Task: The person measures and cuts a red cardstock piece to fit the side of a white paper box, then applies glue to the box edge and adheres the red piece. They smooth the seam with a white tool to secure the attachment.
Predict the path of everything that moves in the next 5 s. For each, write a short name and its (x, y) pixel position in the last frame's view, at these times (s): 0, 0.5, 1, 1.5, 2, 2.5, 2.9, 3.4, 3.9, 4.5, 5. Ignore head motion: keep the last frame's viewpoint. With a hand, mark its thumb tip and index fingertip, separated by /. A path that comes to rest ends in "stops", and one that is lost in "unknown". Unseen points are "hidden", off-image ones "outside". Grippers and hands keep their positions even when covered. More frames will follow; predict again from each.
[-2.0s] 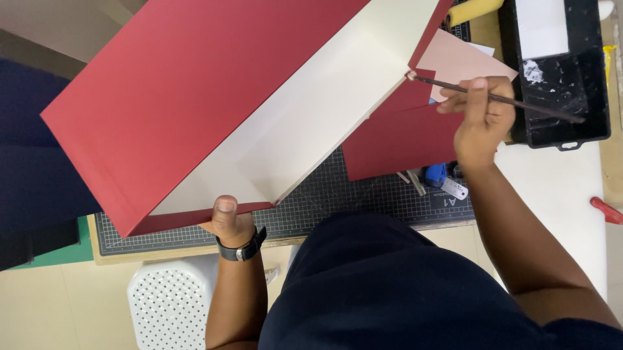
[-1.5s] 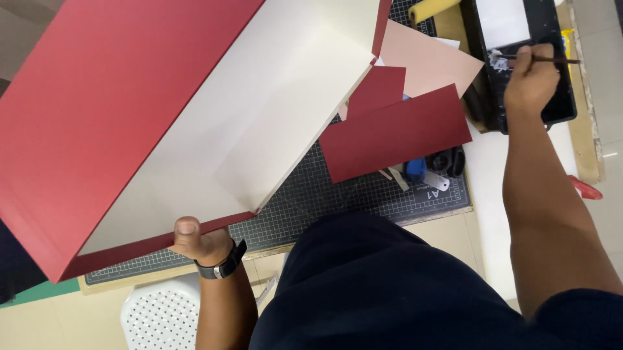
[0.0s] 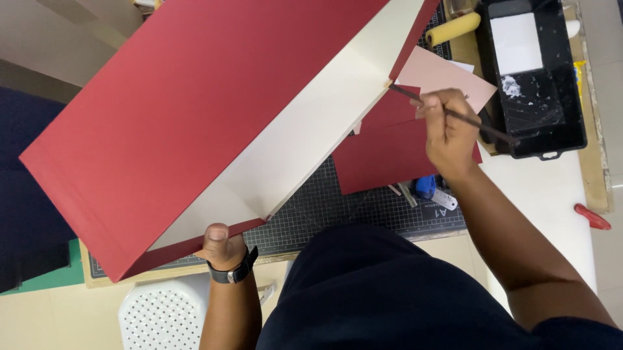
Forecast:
red box with white interior: (224, 122) (223, 123) (222, 127) (231, 127) (230, 127) (233, 125) (232, 124) (230, 124) (234, 123) (239, 124) (241, 126)
thin brown glue brush: (452, 114) (452, 117) (448, 117) (462, 119) (457, 126) (425, 144) (419, 151) (446, 128) (441, 131) (462, 134) (434, 140)
left hand: (211, 229)/(176, 232) (209, 232)/(172, 234) (210, 233)/(173, 233) (214, 234)/(177, 233) (214, 232)/(178, 229) (214, 235)/(178, 231) (216, 233)/(181, 228) (221, 233)/(187, 227) (224, 232)/(190, 225) (229, 227)/(198, 219) (238, 226)/(198, 218)
right hand: (430, 95)/(419, 103) (432, 98)/(421, 103) (430, 98)/(419, 103) (443, 100)/(430, 106) (438, 106)/(427, 112) (399, 128)/(394, 131) (395, 137)/(391, 140) (423, 110)/(416, 117) (421, 112)/(413, 119) (443, 114)/(432, 119) (410, 125)/(403, 128)

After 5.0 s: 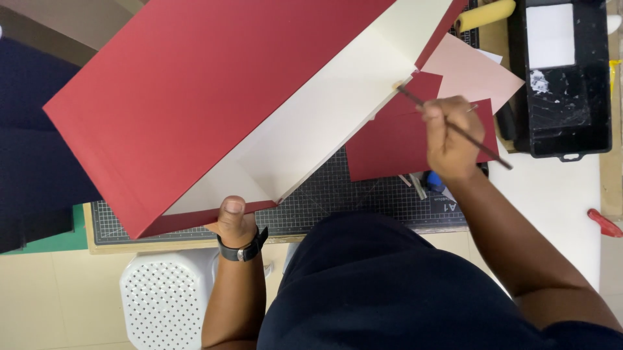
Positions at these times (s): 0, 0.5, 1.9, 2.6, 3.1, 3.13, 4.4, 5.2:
thin brown glue brush: (454, 126) (455, 124) (397, 165) (376, 196) (371, 202) (364, 208) (349, 220) (349, 220)
left hand: (242, 202)/(201, 191) (244, 192)/(194, 183) (259, 164)/(187, 151) (258, 159)/(182, 143) (256, 154)/(177, 136) (257, 153)/(178, 136) (252, 160)/(188, 150) (254, 164)/(200, 150)
right hand: (431, 108)/(422, 112) (432, 104)/(424, 113) (370, 154)/(366, 152) (346, 189)/(346, 192) (335, 198)/(331, 193) (331, 202)/(327, 197) (319, 210)/(315, 205) (318, 209)/(316, 204)

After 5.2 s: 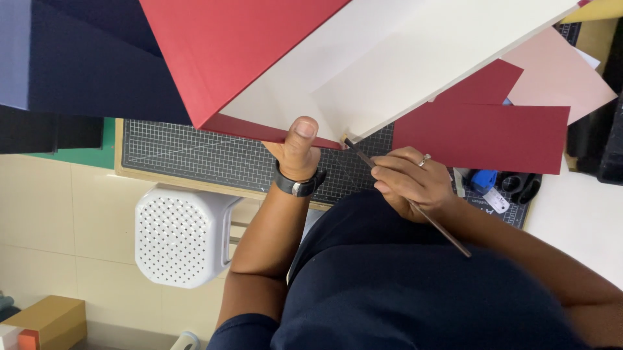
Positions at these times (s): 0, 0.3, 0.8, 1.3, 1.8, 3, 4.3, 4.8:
red box with white interior: (329, 53) (332, 54) (335, 54) (335, 49) (341, 49) (329, 40) (324, 36) (315, 33)
thin brown glue brush: (408, 198) (413, 196) (448, 179) (429, 178) (452, 163) (477, 145) (433, 179) (497, 142)
left hand: (312, 117)/(259, 88) (319, 112)/(253, 83) (322, 112)/(253, 79) (329, 111)/(256, 75) (336, 111)/(257, 75) (326, 109)/(250, 76) (315, 103)/(238, 79) (312, 104)/(234, 78)
right hand: (376, 179)/(374, 173) (381, 179)/(378, 175) (412, 165)/(402, 159) (394, 167)/(386, 163) (390, 171)/(386, 169) (434, 135)/(432, 135) (406, 163)/(399, 154) (429, 150)/(426, 146)

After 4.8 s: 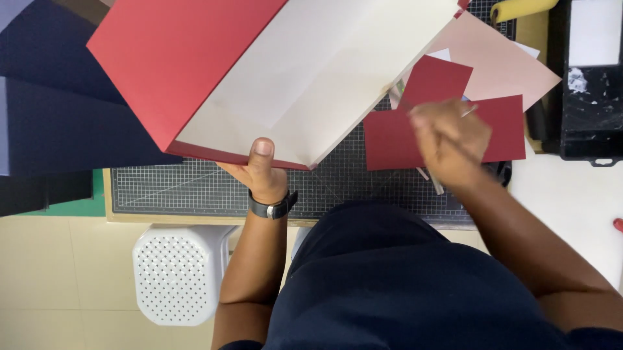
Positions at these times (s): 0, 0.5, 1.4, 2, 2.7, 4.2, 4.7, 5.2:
red box with white interior: (265, 70) (274, 65) (269, 64) (268, 65) (273, 74) (235, 140) (242, 163) (242, 163)
thin brown glue brush: (448, 141) (477, 100) (477, 105) (502, 102) (504, 112) (565, 151) hidden hidden
long red cardstock piece: (445, 133) (445, 133) (445, 133) (445, 133) (445, 133) (439, 130) (417, 172) (391, 223)
left hand: (273, 132)/(198, 120) (273, 136)/(198, 124) (265, 141)/(193, 132) (259, 149)/(195, 143) (253, 164)/(195, 154) (164, 177)/(171, 168) (183, 206)/(121, 194) (272, 255)/(271, 231)
right hand: (390, 157)/(387, 154) (451, 79)/(449, 81) (448, 83)/(449, 85) (477, 75)/(472, 80) (477, 87)/(473, 94) (479, 143)/(511, 138) unknown

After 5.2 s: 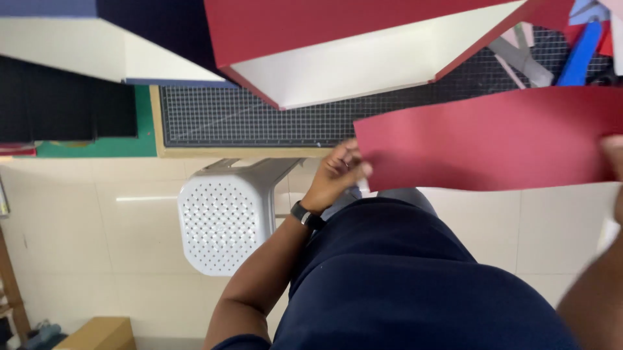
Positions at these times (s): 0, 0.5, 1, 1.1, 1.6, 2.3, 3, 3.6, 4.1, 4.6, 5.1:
long red cardstock piece: (492, 141) (379, 131) (374, 123) (374, 121) (372, 117) (370, 118) (367, 118) stops
left hand: (368, 170)/(366, 143) (297, 132)/(280, 121) (293, 126)/(284, 110) (293, 125)/(284, 109) (290, 122)/(284, 107) stops
right hand: (605, 142)/(610, 164) (453, 118)/(450, 123) (444, 104)/(447, 113) (444, 101)/(446, 112) (441, 98)/(446, 110) (438, 98)/(443, 107) (434, 95)/(436, 99) (431, 98)/(435, 98) (437, 105)/(444, 105) (430, 99)/(435, 95) (438, 83)/(444, 100)

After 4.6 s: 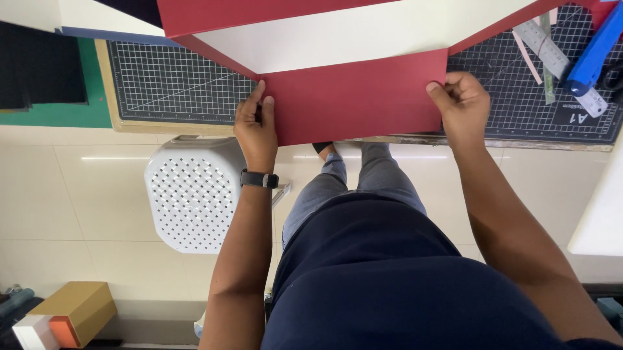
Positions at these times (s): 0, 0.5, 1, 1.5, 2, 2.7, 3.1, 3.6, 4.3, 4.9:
left hand: (267, 100)/(262, 82) (268, 99)/(261, 84) (265, 98)/(259, 85) (264, 84)/(251, 83) (264, 76)/(260, 82) stops
right hand: (431, 84)/(436, 80) (441, 66)/(445, 87) (437, 66)/(440, 77) (442, 63)/(443, 67) (441, 63)/(439, 66) (439, 62)/(437, 68) (438, 62)/(439, 72) (437, 62)/(440, 72) (437, 61)/(447, 67) (437, 61)/(445, 64)

